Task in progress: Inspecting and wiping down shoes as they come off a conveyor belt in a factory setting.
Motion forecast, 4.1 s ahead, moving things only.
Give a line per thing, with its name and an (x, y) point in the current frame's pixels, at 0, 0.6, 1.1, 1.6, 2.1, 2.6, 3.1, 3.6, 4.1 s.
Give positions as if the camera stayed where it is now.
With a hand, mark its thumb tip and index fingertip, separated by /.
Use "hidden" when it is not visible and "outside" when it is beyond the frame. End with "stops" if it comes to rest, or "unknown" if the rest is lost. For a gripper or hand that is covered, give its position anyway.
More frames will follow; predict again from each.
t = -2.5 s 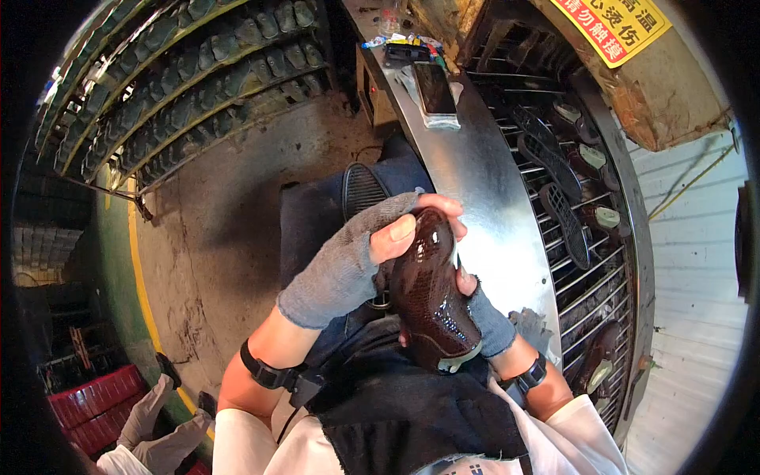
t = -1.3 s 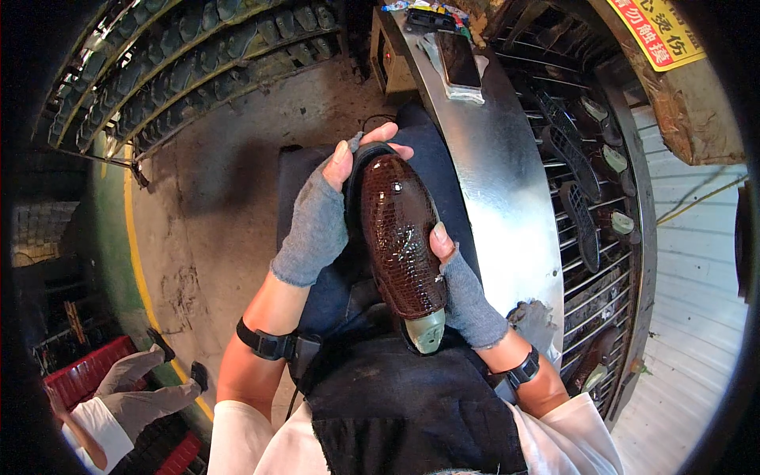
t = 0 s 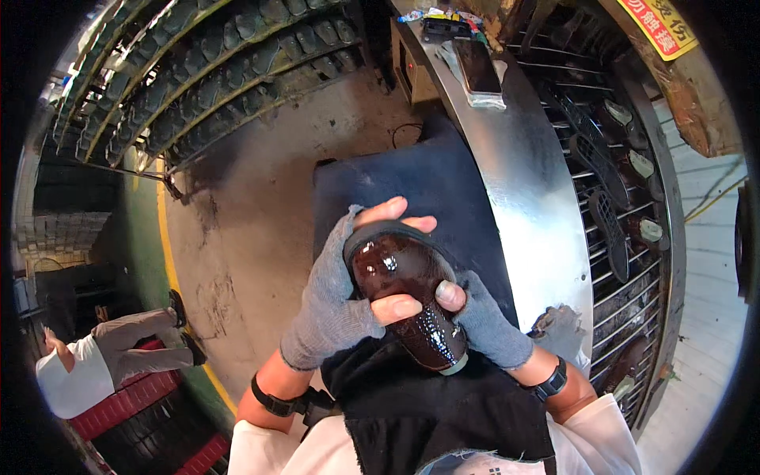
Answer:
glossy brown shoe on a last: (406, 297) (464, 269) (462, 246) (456, 296) (462, 342) (464, 247) (392, 240) (428, 251) (408, 260)
black rubber sole: (386, 235) (438, 228) (423, 244) (420, 286) (421, 343) (428, 260) (431, 220) (448, 204) (390, 189)
left hand: (416, 321)/(400, 197) (349, 304)/(389, 196) (412, 221)/(428, 210) (421, 299)/(426, 256) (405, 278)/(426, 307) (388, 185)/(416, 207) (335, 201)/(399, 193) (376, 244)/(415, 215) (434, 269)/(401, 190)
right hand: (434, 285)/(409, 288) (550, 231)/(517, 221) (445, 293)/(458, 228) (439, 341)/(448, 251) (451, 387)/(455, 298) (504, 193)/(452, 216) (397, 391)/(391, 350) (443, 272)/(459, 183) (436, 266)/(415, 224)

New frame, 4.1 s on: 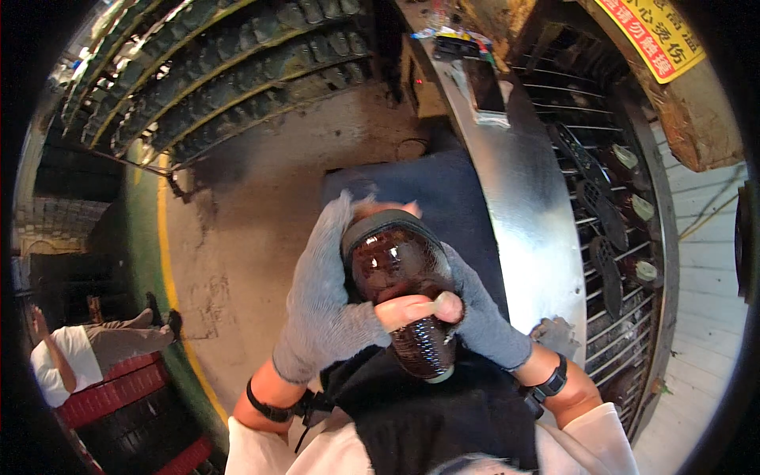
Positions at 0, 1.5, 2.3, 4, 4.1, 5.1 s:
glossy brown shoe on a last: (404, 291) (433, 284) (572, 226) hidden hidden (613, 362)
black rubber sole: (389, 221) (414, 324) (521, 224) hidden hidden hidden
glossy brown shoe on a last: (639, 271) (639, 271) (639, 271) (625, 293) (621, 290) (498, 258)
black rubber sole: (607, 275) (607, 275) (607, 275) (607, 275) (607, 275) (412, 249)
left hand: (428, 303)/(401, 224) (409, 212)/(388, 169) (392, 207)/(428, 218) (397, 231)/(396, 207) (390, 227)/(392, 201) (428, 192)/(444, 191)
right hand: (431, 299)/(412, 254) (453, 282)/(434, 268) (565, 232)/(527, 221) (634, 298)/(631, 295) (624, 295)/(623, 291) (518, 257)/(480, 264)

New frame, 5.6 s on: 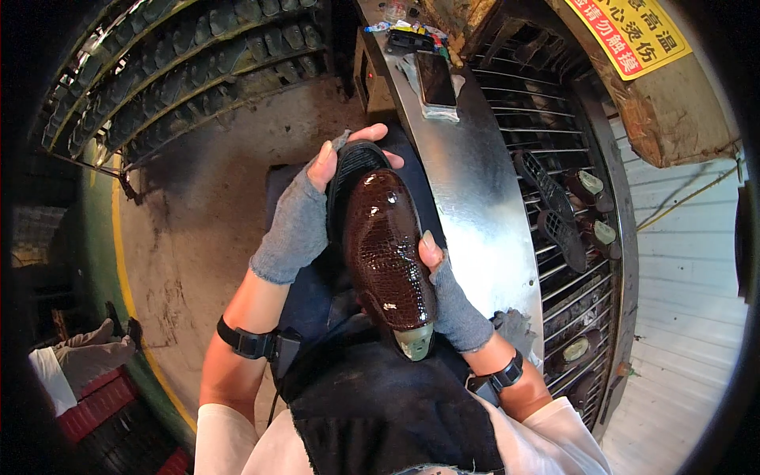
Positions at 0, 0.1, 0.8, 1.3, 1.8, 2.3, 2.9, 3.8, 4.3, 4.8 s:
glossy brown shoe on a last: (388, 255) (393, 252) (396, 252) (377, 281) (337, 278) (434, 237) (410, 271) (405, 291) (357, 222) (354, 258)
black rubber sole: (344, 208) (344, 208) (368, 181) (350, 222) (313, 226) (375, 240) (363, 265) (363, 302) (392, 211) (384, 236)
left hand: (320, 139)/(378, 129) (327, 133)/(386, 130) (375, 212)/(404, 155) (382, 310)/(373, 184) (288, 340)/(253, 183) (387, 205)/(389, 176) (382, 290)/(368, 233) (360, 222)/(378, 250) (331, 155)/(372, 178) (288, 194)/(361, 203)
right hand: (423, 225)/(371, 230) (431, 229)/(380, 233) (432, 237)/(379, 254) (404, 270)/(369, 292) (424, 272)/(383, 267) (430, 264)/(419, 202) (391, 316)/(394, 231) (380, 340)/(396, 268) (336, 396)/(348, 333) (392, 265)/(386, 261)

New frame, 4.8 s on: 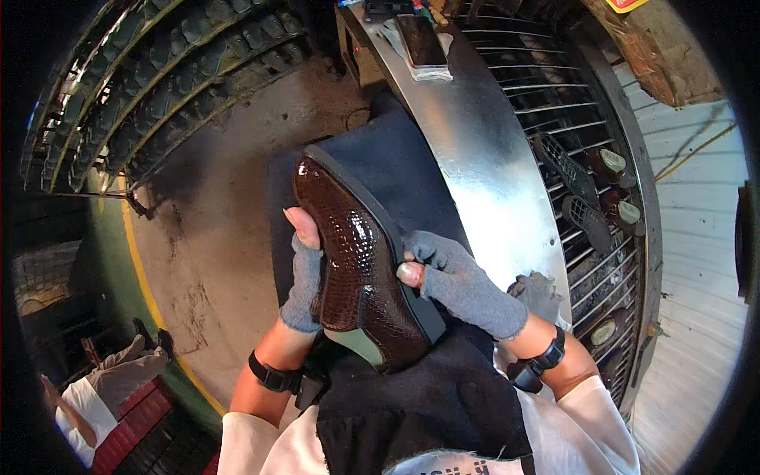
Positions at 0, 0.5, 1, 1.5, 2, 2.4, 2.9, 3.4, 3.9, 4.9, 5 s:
glossy brown shoe on a last: (356, 267) (336, 258) (377, 249) (577, 229) (619, 324) stops
black rubber sole: (389, 235) (360, 205) (348, 266) (553, 218) hidden hidden hidden hidden hidden hidden hidden
glossy brown shoe on a last: (622, 213) (622, 213) (622, 213) (622, 213) (622, 213) (622, 213) (631, 254) (547, 237) (395, 273) (383, 260) (381, 259)
black rubber sole: (587, 223) (587, 223) (587, 223) (587, 223) (583, 248) (504, 229) (327, 242) (390, 235) (421, 210) (327, 226) (323, 229)
left hand: (276, 207)/(360, 201) (292, 251)/(290, 200) (305, 169)/(321, 128) (343, 218)/(360, 206) (348, 224)/(359, 217) (412, 217)/(420, 216) (317, 249)/(307, 224) (384, 234)/(357, 191) (331, 183)/(392, 163) (298, 161)/(366, 139) (297, 162)/(366, 141)
right hand: (398, 271)/(394, 262) (340, 277)/(344, 193) (417, 239)/(381, 236) (593, 239)/(595, 214) (584, 272)/(607, 241) (531, 275)/(544, 233) (645, 240)/(636, 238) (563, 260)/(550, 226) (435, 261)/(390, 270) (420, 238)/(374, 251) (419, 237)/(372, 251)

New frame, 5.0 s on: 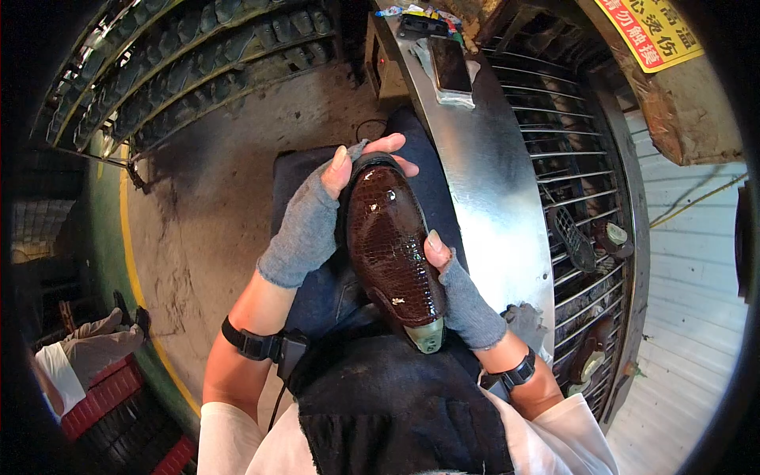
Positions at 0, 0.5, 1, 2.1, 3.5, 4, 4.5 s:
glossy brown shoe on a last: (393, 247) (394, 265) (371, 286) (422, 260) (415, 295) (378, 207) (360, 262)
black rubber sole: (344, 210) (369, 195) (353, 223) (377, 254) (363, 303) (421, 214) (390, 237)
left hand: (336, 141)/(394, 137) (409, 276)/(392, 171) (365, 306)/(344, 188) (373, 243)/(390, 218) (337, 223)/(365, 259) (336, 149)/(374, 161) (302, 193)/(366, 205)
right hand: (431, 229)/(382, 241) (429, 249)/(384, 276) (420, 266)/(373, 276) (396, 301)/(413, 235) (470, 218)/(396, 224) (347, 438)/(344, 355) (400, 273)/(400, 271)

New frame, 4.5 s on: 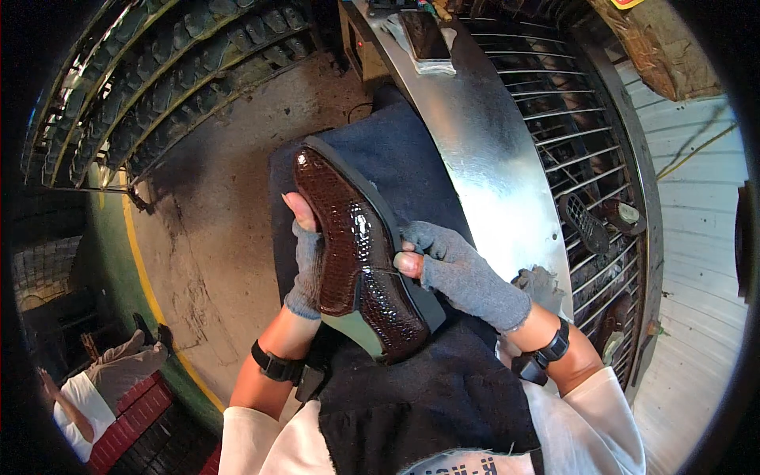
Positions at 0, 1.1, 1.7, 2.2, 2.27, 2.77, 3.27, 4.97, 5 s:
glossy brown shoe on a last: (356, 255) (392, 235) (564, 207) hidden hidden hidden hidden hidden hidden
black rubber sole: (386, 226) (350, 260) (543, 204) hidden hidden hidden hidden hidden hidden
glossy brown shoe on a last: (623, 216) (623, 216) (623, 216) (623, 216) (623, 216) (625, 241) (626, 256) (390, 236) (390, 236)
black rubber sole: (585, 224) (585, 224) (585, 224) (584, 236) (587, 238) (390, 182) (395, 228) (329, 207) (329, 207)
left hand: (288, 194)/(358, 196) (317, 128)/(354, 100) (341, 192)/(373, 181) (343, 199)/(366, 200) (352, 197)/(373, 199) (395, 193)/(398, 189) (386, 217)/(375, 201) (308, 141)/(370, 121) (310, 142)/(371, 122)
right hand: (398, 262)/(400, 259) (396, 208)/(362, 198) (580, 214)/(567, 200) (574, 260)/(595, 224) (570, 253)/(585, 217) (619, 223)/(621, 215) (625, 240)/(627, 233) (437, 210)/(380, 233) (437, 210)/(380, 233)

